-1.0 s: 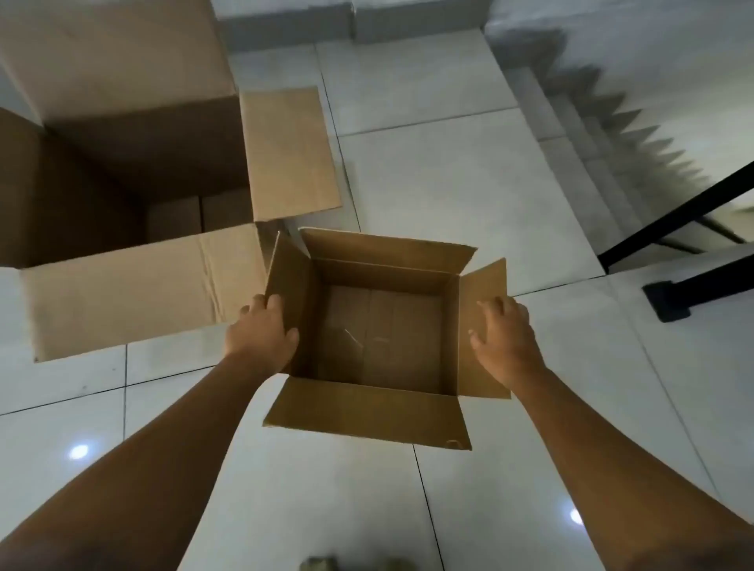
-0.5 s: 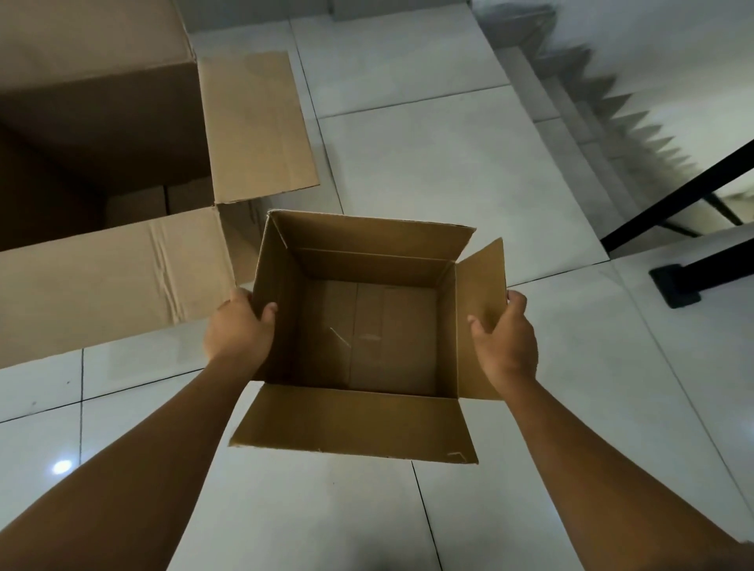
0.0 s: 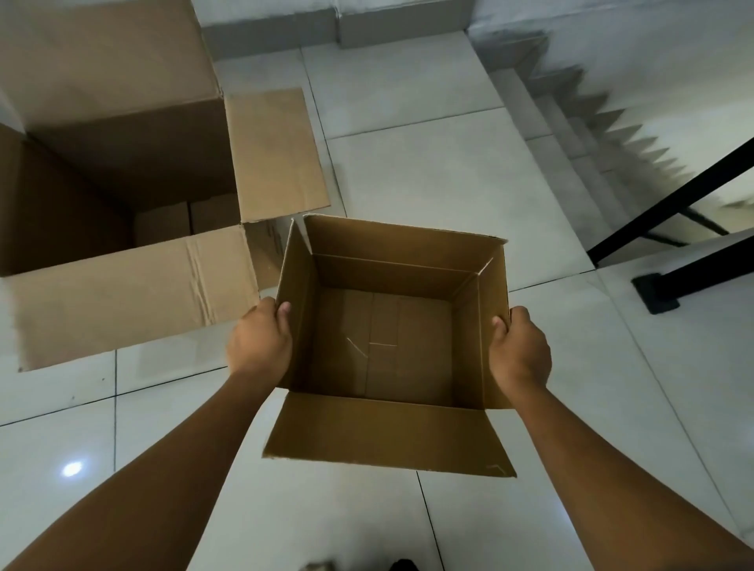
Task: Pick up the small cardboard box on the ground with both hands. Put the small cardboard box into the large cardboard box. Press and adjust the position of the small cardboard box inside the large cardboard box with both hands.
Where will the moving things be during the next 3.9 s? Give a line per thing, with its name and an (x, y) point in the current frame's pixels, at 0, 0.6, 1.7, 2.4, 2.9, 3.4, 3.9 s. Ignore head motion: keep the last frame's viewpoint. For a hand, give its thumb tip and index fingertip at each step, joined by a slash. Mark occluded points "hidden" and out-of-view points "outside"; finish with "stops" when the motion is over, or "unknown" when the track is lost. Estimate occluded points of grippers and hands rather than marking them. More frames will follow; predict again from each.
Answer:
small cardboard box: (385, 339) (420, 161) outside (96, 179) (120, 200) (102, 196) (115, 189)
left hand: (283, 300)/(275, 311) (158, 45)/(164, 114) outside outside (22, 213)/(11, 200) (55, 250)/(58, 250) (81, 240)/(83, 247)
right hand: (500, 317)/(507, 321) (683, 74)/(684, 103) outside (203, 135)/(212, 147) (214, 171)/(223, 155) (166, 226)/(201, 208) (163, 213)/(216, 210)

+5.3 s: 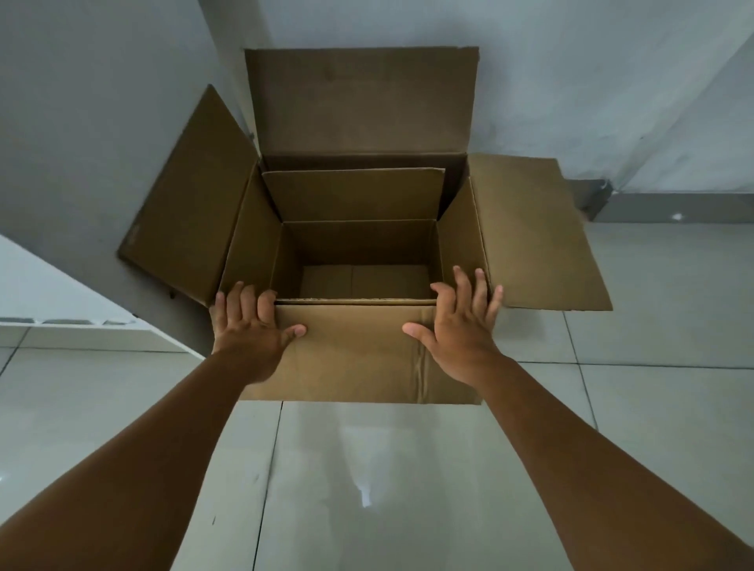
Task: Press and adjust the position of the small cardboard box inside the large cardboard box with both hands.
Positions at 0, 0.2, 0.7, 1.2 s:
small cardboard box: (360, 250) (354, 234) (351, 214) (350, 215)
large cardboard box: (360, 238) (354, 222) (351, 200) (350, 202)
left hand: (299, 323)/(269, 288) (299, 308)/(270, 276) (296, 279)/(268, 249) (295, 278)/(266, 249)
right hand: (406, 319)/(433, 284) (402, 301)/(429, 267) (395, 274)/(421, 246) (394, 275)/(421, 246)

